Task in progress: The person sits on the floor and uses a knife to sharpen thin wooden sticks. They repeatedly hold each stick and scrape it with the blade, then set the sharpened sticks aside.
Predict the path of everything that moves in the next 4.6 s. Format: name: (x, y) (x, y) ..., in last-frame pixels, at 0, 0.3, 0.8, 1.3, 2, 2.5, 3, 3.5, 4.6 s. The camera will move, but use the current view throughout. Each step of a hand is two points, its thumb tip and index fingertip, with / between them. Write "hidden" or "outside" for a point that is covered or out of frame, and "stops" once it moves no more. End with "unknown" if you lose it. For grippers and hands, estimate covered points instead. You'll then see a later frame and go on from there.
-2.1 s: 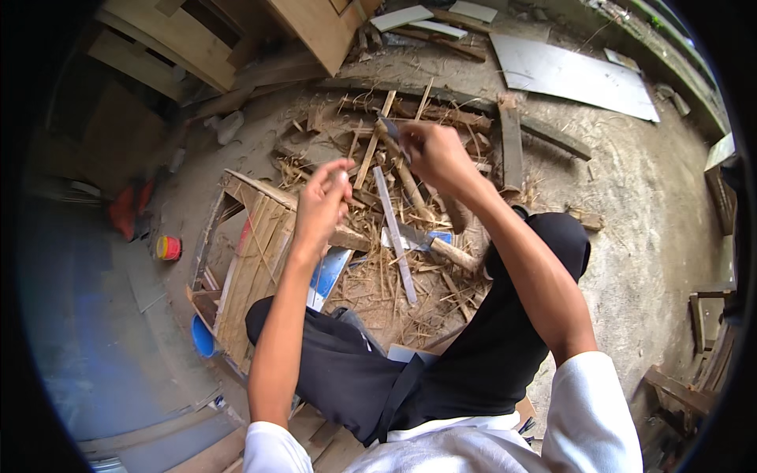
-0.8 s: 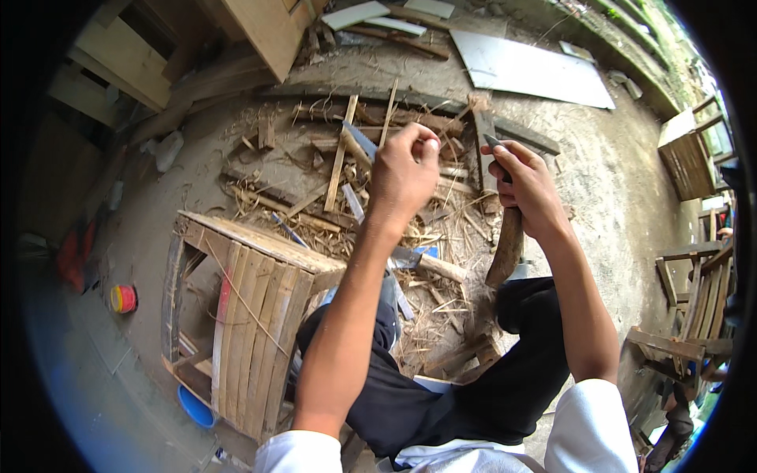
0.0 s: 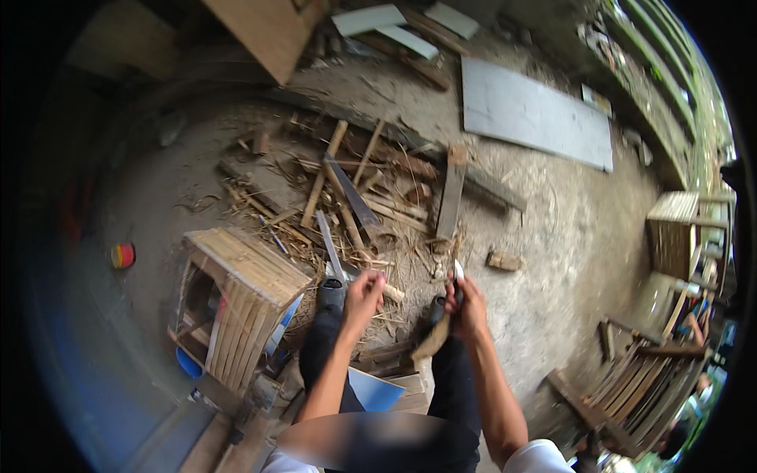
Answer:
knife with curved wooden handle: (446, 322) (488, 349) (377, 303) (514, 322) (516, 389) (465, 415) (427, 373) (412, 364) (441, 373)
thin wooden stick: hidden hidden (227, 421) (317, 459) outside outside (338, 425) (365, 419) (370, 405)
blue and white board: (374, 391) (374, 391) (374, 391) (374, 391) (374, 391) (374, 391) (374, 391) (369, 408) (383, 404)
low slatted wooden stool: (396, 376) (396, 376) (396, 376) (396, 376) (396, 376) (396, 376) (396, 376) (407, 411) (389, 388)
left hand: (383, 280)/(386, 279) (359, 351)/(363, 347) (232, 395)/(241, 390) outside/(416, 467) outside outside (341, 425)/(341, 425) (372, 418)/(377, 420) (378, 410)/(376, 410)
right hand: (459, 278)/(449, 275) (476, 299)/(465, 302) (330, 276)/(335, 292) (469, 316)/(465, 325) (473, 377)/(464, 382) (429, 408)/(430, 406) (392, 361)/(403, 355) (383, 363)/(388, 347) (413, 370)/(419, 359)

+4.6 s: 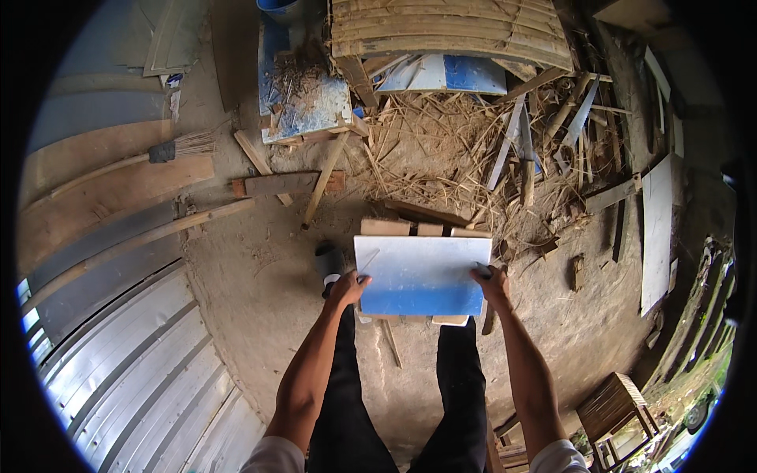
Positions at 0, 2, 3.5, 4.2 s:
knife with curved wooden handle: (491, 302) (323, 107) (321, 31) (342, 42)
thin wooden stick: (364, 265) (249, 154) (268, 15) (270, 17)
low slatted wooden stool: (420, 266) (401, 220) stops
left hand: (372, 279)/(359, 277) (239, 144)/(245, 144) (253, 93)/(249, 92) (261, 105)/(255, 107)
right hand: (470, 273)/(479, 269) (294, 85)/(298, 79) outside/(258, 2) (279, 2)/(269, 14)

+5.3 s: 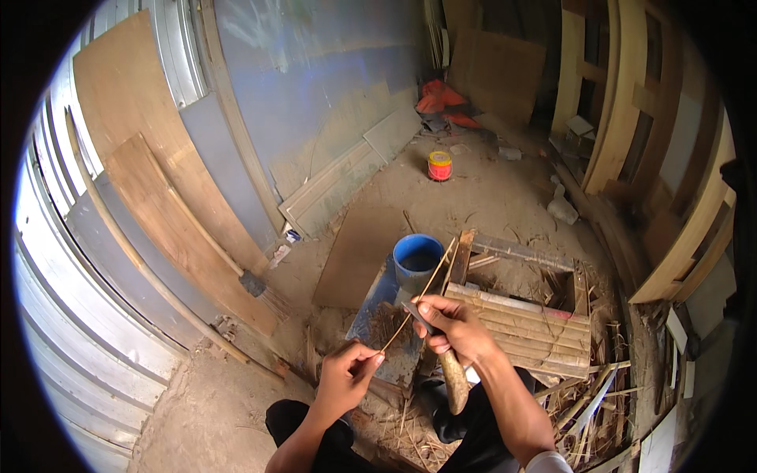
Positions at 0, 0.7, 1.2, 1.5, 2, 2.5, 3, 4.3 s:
knife with curved wooden handle: (445, 354) (452, 317) (439, 339) (449, 347) (463, 336) (479, 326) (473, 335) (465, 326)
thin wooden stick: (418, 300) (418, 250) (429, 282) (438, 287) (434, 288) (427, 298) stops
left hand: (379, 359)/(377, 360) (378, 288)/(373, 290) (380, 321)/(376, 319) (375, 323)/(377, 319) (378, 329)/(381, 321) (365, 337)/(368, 331) (361, 339)/(366, 335) (375, 338)/(373, 334)
right hand: (432, 297)/(420, 300) (450, 273)/(438, 261) (431, 287)/(418, 292) (441, 291)/(426, 292) (449, 284)/(432, 285) (473, 273)/(458, 275) (469, 275)/(453, 282) (460, 276)/(443, 277)

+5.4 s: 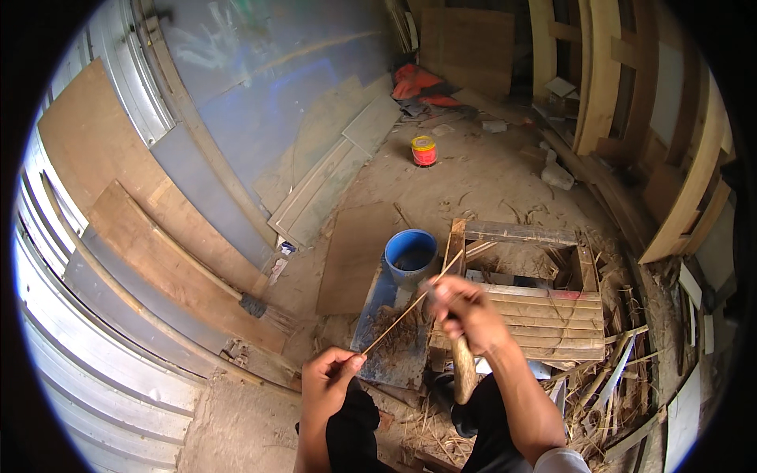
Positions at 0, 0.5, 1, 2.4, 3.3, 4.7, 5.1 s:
knife with curved wooden handle: (457, 341) (460, 340) (480, 327) (448, 355) (450, 332) (443, 354) (452, 345)
thin wooden stick: (414, 305) (418, 307) (413, 331) (344, 287) (406, 306) (403, 314) (411, 307)
left hand: (362, 359)/(362, 360) (368, 363)/(370, 364) (373, 364)/(369, 365) (346, 288)/(345, 283) (401, 322)/(403, 323) (390, 328)/(398, 340) (399, 323)/(405, 330)
right hand: (444, 283)/(428, 284) (438, 288)/(424, 294) (487, 256)/(478, 259) (424, 307)/(428, 309) (436, 278)/(425, 282) (418, 302)/(406, 302) (427, 293)/(417, 295)

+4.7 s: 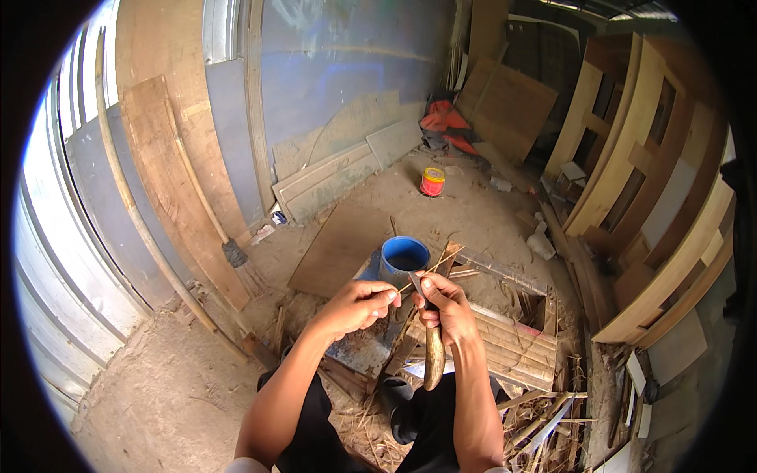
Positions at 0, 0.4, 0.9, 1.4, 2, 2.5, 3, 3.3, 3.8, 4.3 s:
knife with curved wooden handle: (432, 331) (437, 329) (459, 322) (426, 330) (452, 323) (439, 336) (469, 346) (538, 350) (472, 370) (465, 373)
thin wooden stick: (409, 286) (412, 287) (414, 296) (408, 286) (410, 293) (415, 281) (447, 296) (450, 298) (475, 311) (484, 303)
left hand: (395, 294)/(397, 308) (399, 297)/(399, 306) (393, 306)/(396, 307) (386, 301)/(388, 300) (386, 307)/(392, 300) (398, 295)/(398, 292) (433, 306)/(436, 301) (425, 312)/(427, 309) (441, 331)/(442, 331) (430, 345)/(429, 342)
right hand: (425, 279)/(413, 279) (430, 278)/(419, 279) (466, 272)/(459, 275) (426, 280)/(413, 277) (458, 276)/(448, 276) (442, 286)/(431, 277) (482, 292)/(474, 287) (557, 309)/(553, 307) (478, 323)/(467, 317) (465, 326)/(455, 328)

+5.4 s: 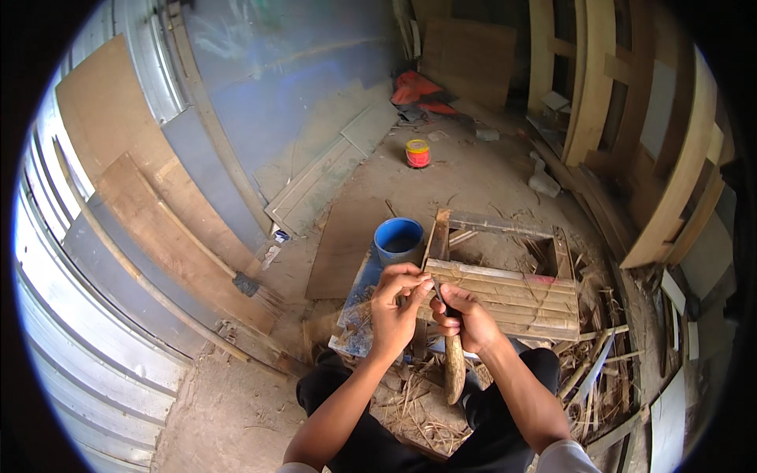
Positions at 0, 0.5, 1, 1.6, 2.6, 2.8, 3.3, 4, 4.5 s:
knife with curved wooden handle: (452, 338) (467, 326) (472, 327) (506, 309) (471, 342) (494, 322) (472, 341) stops
thin wooden stick: (422, 277) (449, 369) (427, 322) (428, 330) (416, 327) (424, 334) (419, 323) (418, 327) (419, 331)
left hand: (427, 283)/(425, 280) (436, 324)/(445, 322) (429, 321)/(432, 318) (425, 332)/(423, 329) (416, 326)/(421, 334) (423, 329)/(426, 337) (422, 326)/(421, 328) (419, 325)/(425, 331) (420, 328)/(424, 335)
right hand: (448, 286)/(434, 288) (465, 276)/(451, 277) (462, 279)/(447, 285) (496, 256)/(486, 261) (448, 299)/(433, 296) (483, 275)/(473, 270) (452, 297)/(438, 295) (457, 292)/(443, 289) (462, 290)/(445, 290)

